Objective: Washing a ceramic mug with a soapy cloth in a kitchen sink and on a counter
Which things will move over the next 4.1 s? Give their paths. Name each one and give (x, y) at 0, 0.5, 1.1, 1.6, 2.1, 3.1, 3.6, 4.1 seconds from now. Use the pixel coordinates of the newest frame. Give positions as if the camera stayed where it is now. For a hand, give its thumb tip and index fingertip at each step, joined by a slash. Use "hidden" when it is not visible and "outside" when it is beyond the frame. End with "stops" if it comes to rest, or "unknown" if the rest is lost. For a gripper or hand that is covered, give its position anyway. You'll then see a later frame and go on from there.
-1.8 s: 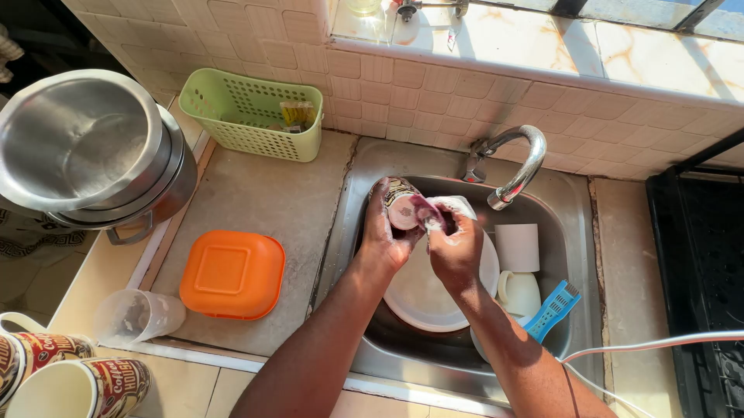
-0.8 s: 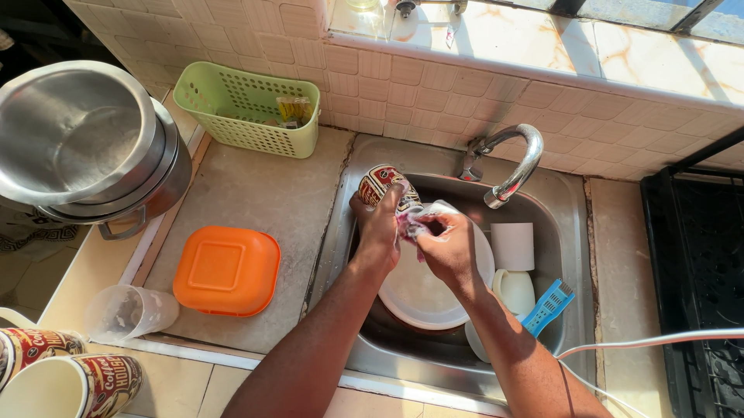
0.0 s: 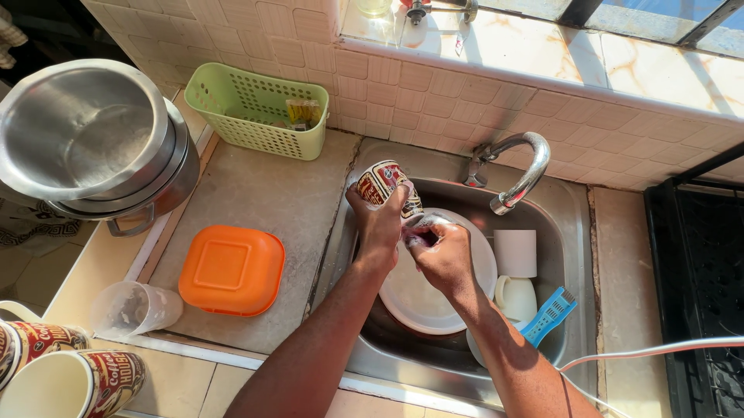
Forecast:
red-brown patterned coffee mug: (388, 188) (390, 189) (389, 187) (389, 187) (413, 200) (407, 206) (418, 234) (406, 273)
soapy pink cloth: (423, 228) (436, 222) (438, 224) (441, 220) (452, 207) (439, 200) (444, 236) (436, 225)
left hand: (412, 184)/(370, 183) (412, 184)/(373, 186) (411, 182)/(368, 179) (415, 182)/(371, 176) (429, 186)/(401, 178) (411, 186)/(396, 181) (410, 228)/(397, 192) (380, 263)/(394, 244)
right hand: (405, 236)/(403, 240) (418, 224)/(418, 224) (421, 222)/(418, 227) (420, 221)/(422, 230) (444, 218)/(442, 208) (427, 211)/(425, 205) (427, 216)/(418, 196) (436, 220)/(405, 197)

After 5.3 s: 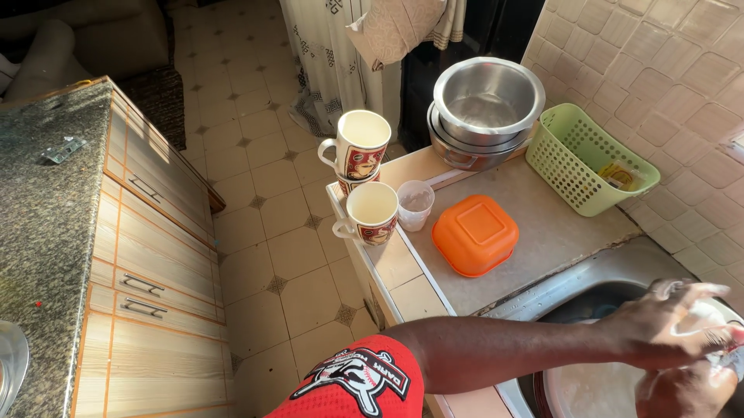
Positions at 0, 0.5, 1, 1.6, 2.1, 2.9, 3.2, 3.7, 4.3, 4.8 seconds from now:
red-brown patterned coffee mug: (704, 331) (719, 336) (687, 360) (459, 227) (367, 168) (380, 182) (380, 180) (378, 177) (377, 176) (395, 164)
soapy pink cloth: (728, 362) outside (708, 379) (639, 320) (649, 320) (649, 321) (648, 320) (650, 318) (650, 317) (656, 316)
left hand: (732, 338)/(727, 292) (729, 345)/(713, 297) (713, 394)/(699, 338) (467, 280)/(438, 222) (371, 206)/(344, 162) (374, 214)/(365, 170) (377, 207)/(371, 158) (373, 206)/(357, 155) (364, 201)/(347, 166) (348, 195)/(323, 165)
right hand: (680, 357)/(697, 312) (705, 349)/(743, 337) (649, 361)/(682, 334) (647, 312)/(632, 302) (660, 317)/(649, 300) (656, 316)/(646, 303) (653, 317)/(644, 301) (654, 316)/(644, 301) (656, 312)/(642, 299) (659, 323)/(650, 298)

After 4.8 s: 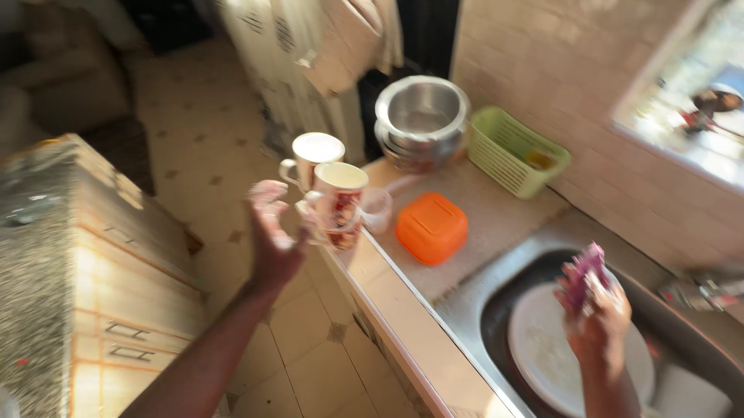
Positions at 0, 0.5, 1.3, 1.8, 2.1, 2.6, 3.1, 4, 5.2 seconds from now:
soapy pink cloth: (586, 275) (611, 266) (629, 277) (627, 288) (643, 304) (645, 373) (654, 394) outside (682, 341)
plain cream mug: hidden outside outside outside outside outside outside outside (598, 343)
left hand: (310, 214)/(285, 192) (521, 250)/(520, 231) (592, 260)/(586, 253) (591, 252)/(588, 256) (593, 262)/(590, 265) (599, 267)/(592, 272) (600, 267)/(593, 273) (602, 280)/(594, 281) (624, 329)/(629, 337)
right hand: (587, 280)/(581, 262) (609, 269)/(608, 258) (632, 280)/(623, 272) (628, 286)/(623, 285) (640, 303)/(636, 296) (649, 375)/(641, 371) (657, 402)/(651, 395) outside/(734, 396) (692, 340)/(688, 326)

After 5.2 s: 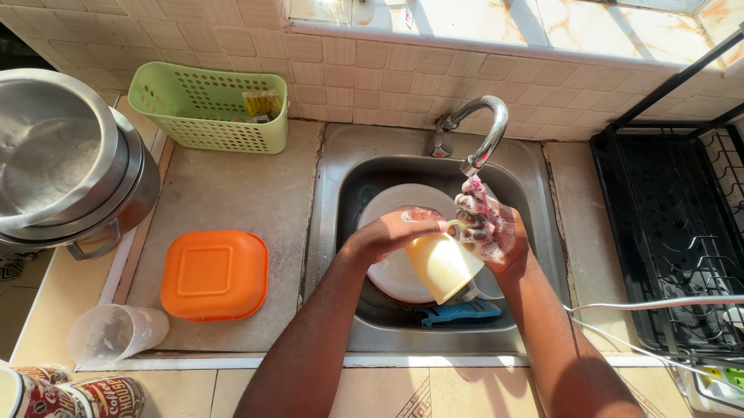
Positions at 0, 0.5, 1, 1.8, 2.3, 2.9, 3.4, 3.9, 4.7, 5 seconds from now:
soapy pink cloth: (477, 203) (498, 192) (499, 187) (432, 206) (405, 226) (407, 187) (430, 172) (446, 166) (448, 174) (456, 205)
plain cream mug: (443, 264) (413, 222) (407, 182) (384, 178) (390, 167) (414, 166) (429, 182) (433, 192) (444, 198) (445, 195)
left hand: (445, 228)/(448, 225) (415, 206)/(408, 208) (387, 171)/(384, 176) (379, 171)/(379, 175) (371, 166)/(376, 174) (392, 173)/(399, 187) (420, 183)/(426, 192) (411, 177)/(416, 195) (416, 179)/(420, 193) (407, 172)/(415, 188)
right hand: (481, 198)/(473, 189) (500, 189)/(497, 179) (498, 185)/(500, 183) (437, 214)/(432, 210) (413, 221)/(405, 216) (405, 195)/(407, 190) (427, 180)/(421, 157) (441, 181)/(428, 172) (455, 176)/(435, 166) (452, 179)/(431, 173)

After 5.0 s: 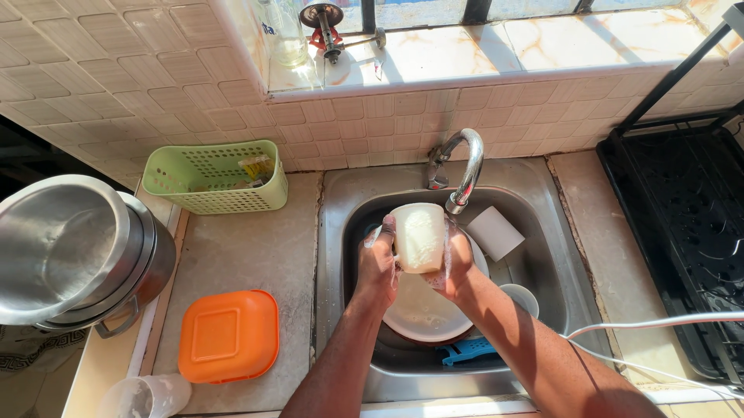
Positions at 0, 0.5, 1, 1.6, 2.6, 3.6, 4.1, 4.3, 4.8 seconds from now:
soapy pink cloth: (446, 238) (437, 211) (420, 217) (427, 219) (437, 212) (435, 214) (400, 234) (410, 221) (421, 225)
plain cream mug: (418, 237) (407, 233) (399, 231) (406, 245) (415, 245) (411, 249) (378, 234) (388, 237) (393, 241)
left hand: (393, 212)/(404, 224) (385, 211)/(398, 222) (403, 222)/(405, 230) (399, 230)/(384, 230) (415, 225)/(402, 211) (406, 234)/(402, 220) (373, 230)/(364, 222) (390, 228)/(386, 219) (374, 235)/(380, 233)
right hand: (437, 213)/(418, 208) (420, 221)/(412, 221) (418, 234)/(416, 234) (415, 213)/(404, 213) (428, 210)/(419, 206) (435, 222)/(426, 204) (396, 249)/(391, 230) (405, 231)/(403, 203) (425, 231)/(424, 212)

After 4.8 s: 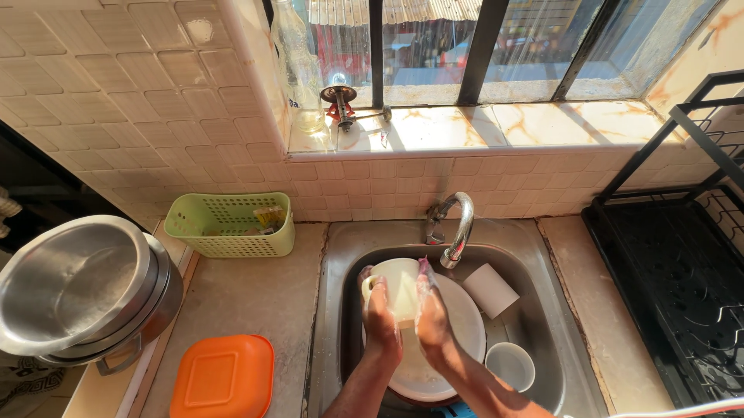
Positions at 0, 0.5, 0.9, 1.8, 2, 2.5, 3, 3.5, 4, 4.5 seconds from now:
left hand: (380, 282)/(385, 280) (394, 283)/(396, 270) (385, 282)/(393, 274) (380, 276)/(387, 270) (382, 275)/(386, 269) (377, 276)/(383, 273) (390, 273)/(404, 266) (376, 268)/(383, 258) (375, 273)/(377, 255) (383, 283)/(392, 262)
right hand: (427, 281)/(427, 263) (422, 280)/(424, 253) (435, 269)/(415, 265) (424, 275)/(414, 270) (421, 280)/(412, 272) (405, 291)/(413, 273) (415, 279)/(418, 254) (400, 284)/(400, 267) (395, 290)/(400, 273) (405, 285)/(412, 256)

